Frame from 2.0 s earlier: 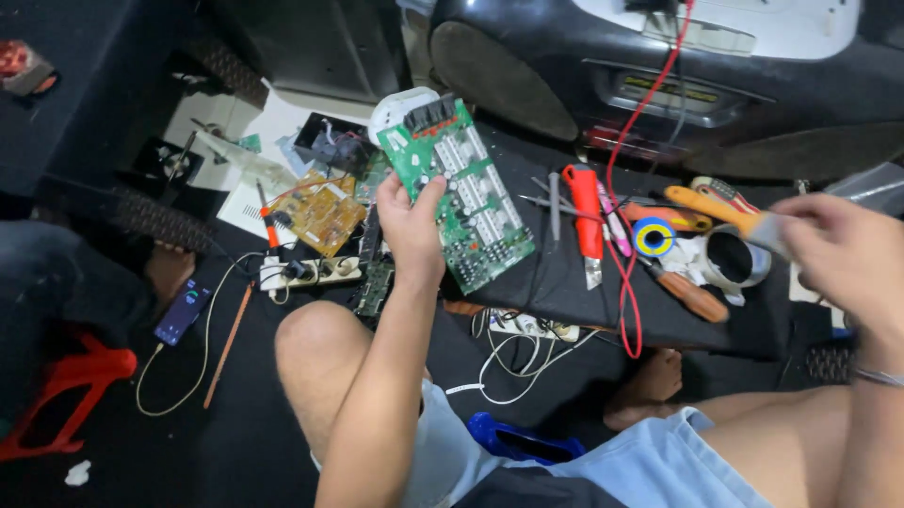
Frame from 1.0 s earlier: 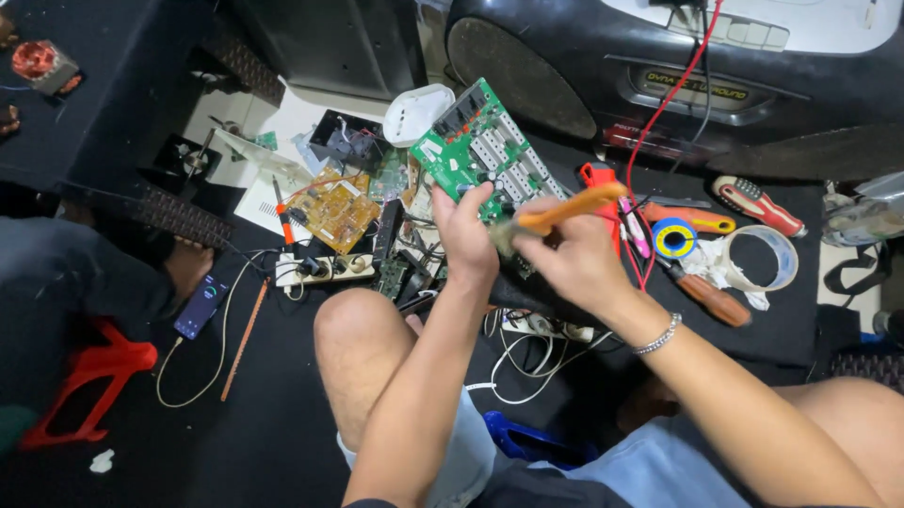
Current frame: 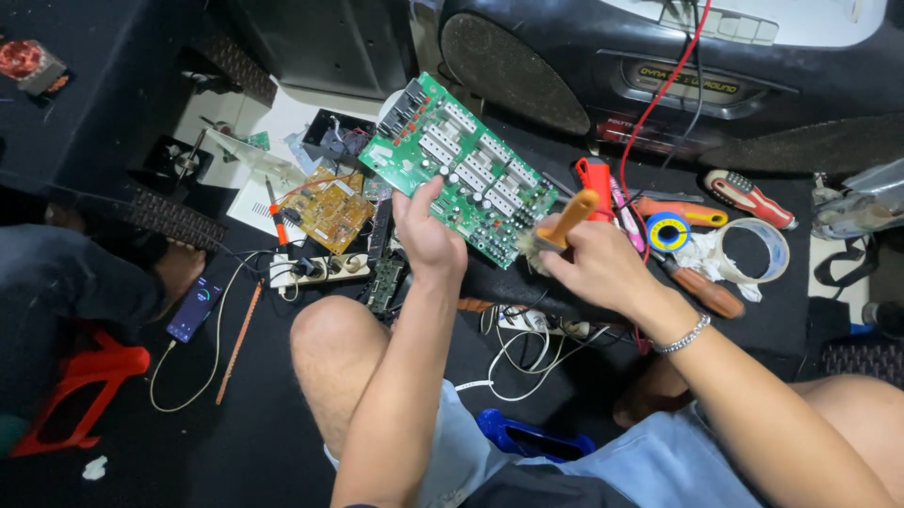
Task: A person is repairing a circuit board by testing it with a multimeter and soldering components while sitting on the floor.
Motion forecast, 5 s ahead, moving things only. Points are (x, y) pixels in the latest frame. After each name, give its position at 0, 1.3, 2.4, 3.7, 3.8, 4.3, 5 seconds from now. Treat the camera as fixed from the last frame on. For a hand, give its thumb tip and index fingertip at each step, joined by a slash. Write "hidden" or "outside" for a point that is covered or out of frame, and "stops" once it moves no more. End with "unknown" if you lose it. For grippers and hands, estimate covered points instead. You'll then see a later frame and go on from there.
green circuit board: (465, 169) (460, 168) (476, 171) (483, 178) (484, 179) (491, 185) (484, 191)
orange-handled paintbrush: (559, 227) (587, 218) (558, 184) stops
left hand: (449, 172)/(416, 148) (435, 182)/(409, 150) (458, 197)/(439, 156) (458, 187)/(446, 155) (461, 185)/(450, 155) (472, 188)/(460, 159) (476, 185)/(457, 152)
right hand: (551, 251)/(545, 236) (556, 255)/(544, 240) (571, 235)/(549, 223) (563, 248)/(544, 224) (562, 253)/(543, 225) (565, 263)/(554, 236) (564, 260)/(546, 234)

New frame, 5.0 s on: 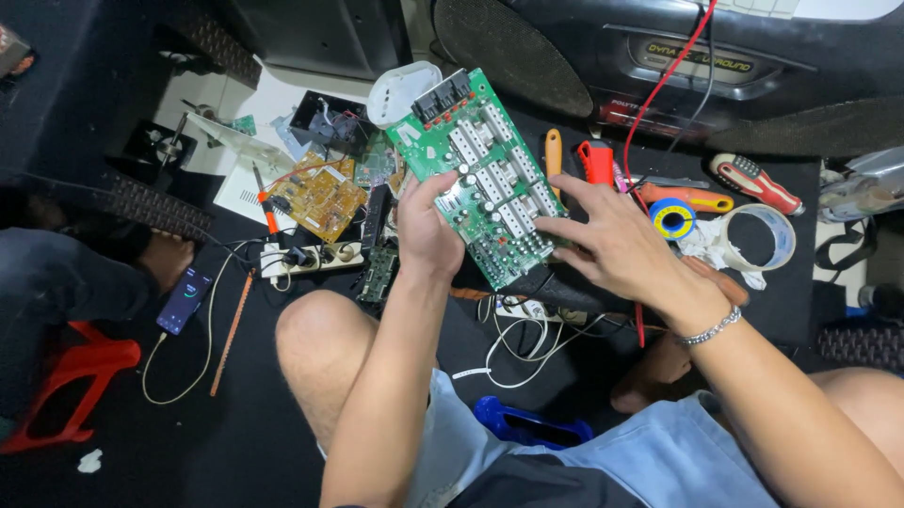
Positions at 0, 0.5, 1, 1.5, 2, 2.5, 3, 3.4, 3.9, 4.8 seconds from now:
green circuit board: (475, 176) (482, 180) (481, 155) (524, 142) (532, 149) (510, 198) (505, 201) (465, 210) (400, 217) (400, 227)
left hand: (467, 170)/(447, 136) (473, 172)/(447, 138) (434, 182)/(426, 143) (509, 191)/(478, 175) (577, 234)/(572, 226) (534, 264)/(537, 254) (506, 275)/(519, 265) (451, 284)/(451, 275) (389, 293)/(384, 280) (382, 297)/(380, 284)
right hand: (559, 248)/(540, 221) (555, 259)/(545, 231) (573, 236)/(567, 189) (599, 222)/(589, 197) (603, 224)/(591, 203) (548, 268)/(546, 232) (574, 273)/(568, 225) outside (736, 247)/(727, 253) (766, 262)/(757, 263)

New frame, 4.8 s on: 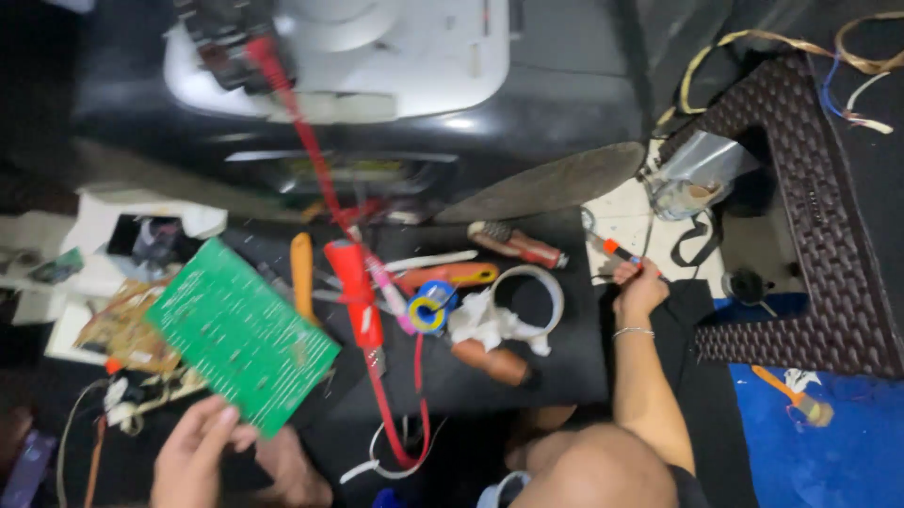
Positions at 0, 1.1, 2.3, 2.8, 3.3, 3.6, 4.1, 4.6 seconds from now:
green circuit board: (243, 336) (271, 337) stops
orange soldering iron: (621, 254) (826, 259) (418, 310) (386, 324) (386, 318) (419, 282) (442, 271) (473, 266)
blue solder wire spool: (432, 306) (482, 336) (391, 392) (393, 363) (366, 344) (381, 318) (358, 330) (157, 330)
left hand: (228, 420)/(231, 403) (473, 355)/(473, 313) (409, 400)/(401, 342) (398, 339)/(412, 313) (385, 321)/(388, 320) (389, 317)/(404, 304) (361, 347)/(354, 321) (173, 339)/(135, 325)
right hand: (648, 256)/(640, 258) (792, 314)/(853, 286) (410, 355)/(406, 331) (376, 388)/(372, 345) (388, 363)/(365, 359) (424, 340)/(405, 345) (431, 321)/(418, 330) (501, 308)/(499, 264)

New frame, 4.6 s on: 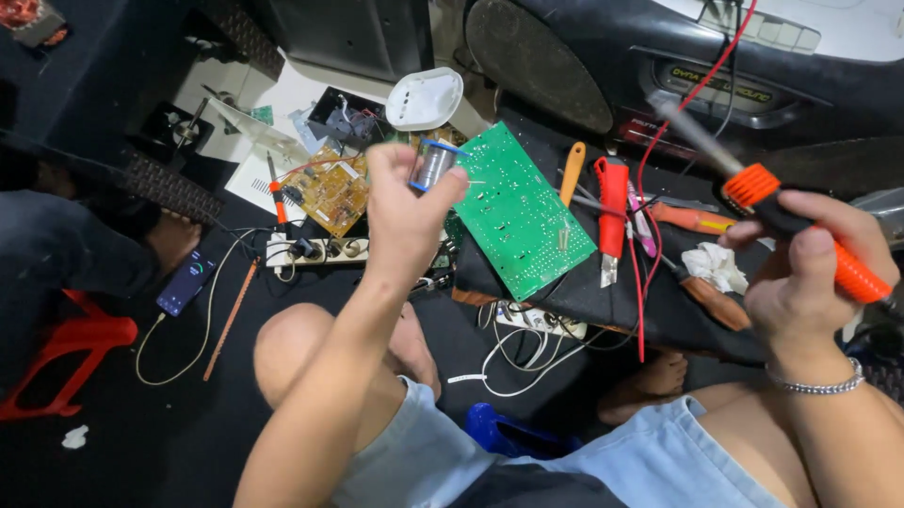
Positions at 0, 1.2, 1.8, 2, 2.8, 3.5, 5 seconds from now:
orange soldering iron: (766, 198) (648, 233) (640, 235) stops
blue solder wire spool: (434, 167) (489, 206) stops
left hand: (457, 177)/(418, 155) (493, 210)/(487, 178) (495, 210)/(493, 183) stops
right hand: (810, 235)/(799, 201) (682, 230)/(658, 219) (672, 230)/(647, 222) stops

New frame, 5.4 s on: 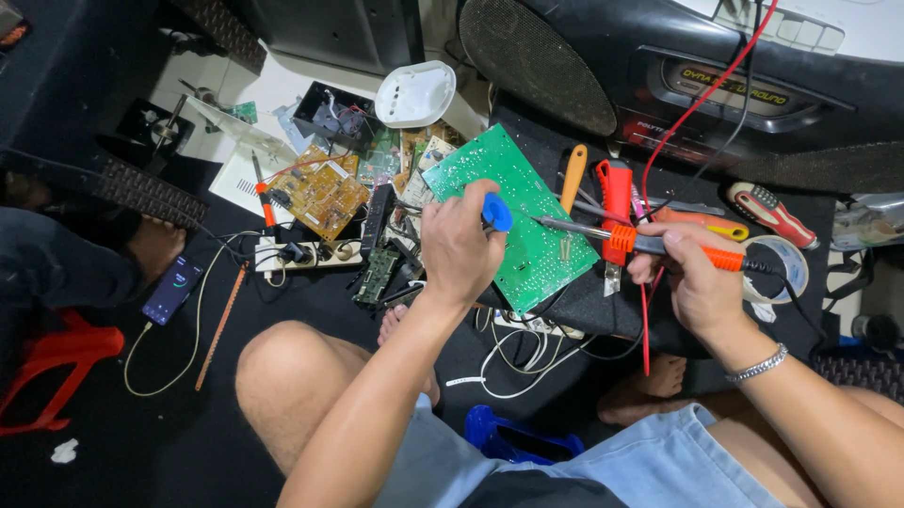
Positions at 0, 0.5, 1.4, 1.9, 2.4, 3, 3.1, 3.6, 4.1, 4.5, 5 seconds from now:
right hand: (673, 236)/(645, 228) (665, 242)/(654, 223) (679, 217)/(655, 214) (681, 216)/(654, 214) (684, 208)/(653, 213) (685, 209)/(655, 216) (685, 210)/(655, 217) (690, 208)/(657, 217) (678, 213)/(648, 219) (678, 214)/(649, 219) (670, 229)/(649, 226)

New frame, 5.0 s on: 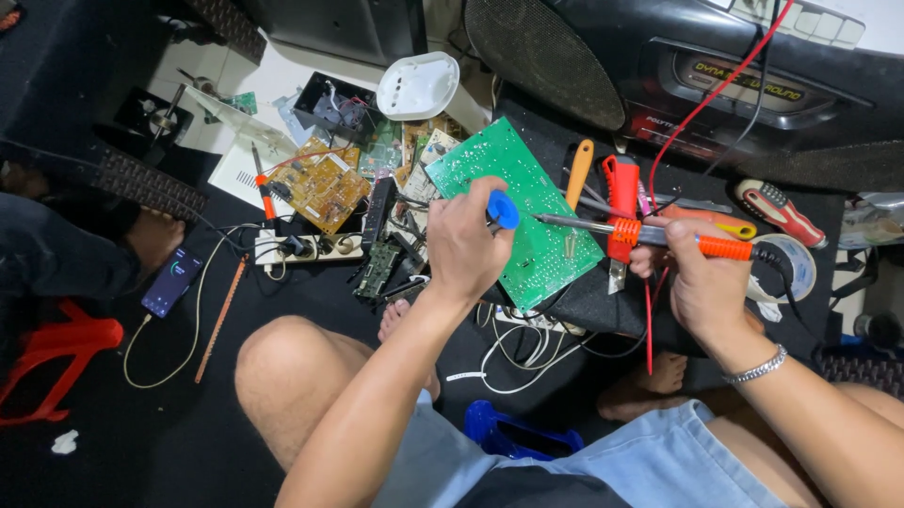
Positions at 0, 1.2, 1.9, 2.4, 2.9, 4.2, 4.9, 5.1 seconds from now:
orange soldering iron: (643, 234) (627, 258) (636, 248) (636, 248) (636, 249) stops
right hand: (675, 224)/(653, 221) (635, 278)/(633, 247) (660, 246)/(645, 238) (662, 244)/(645, 239) (664, 243)/(647, 241) (650, 262)/(637, 247) stops

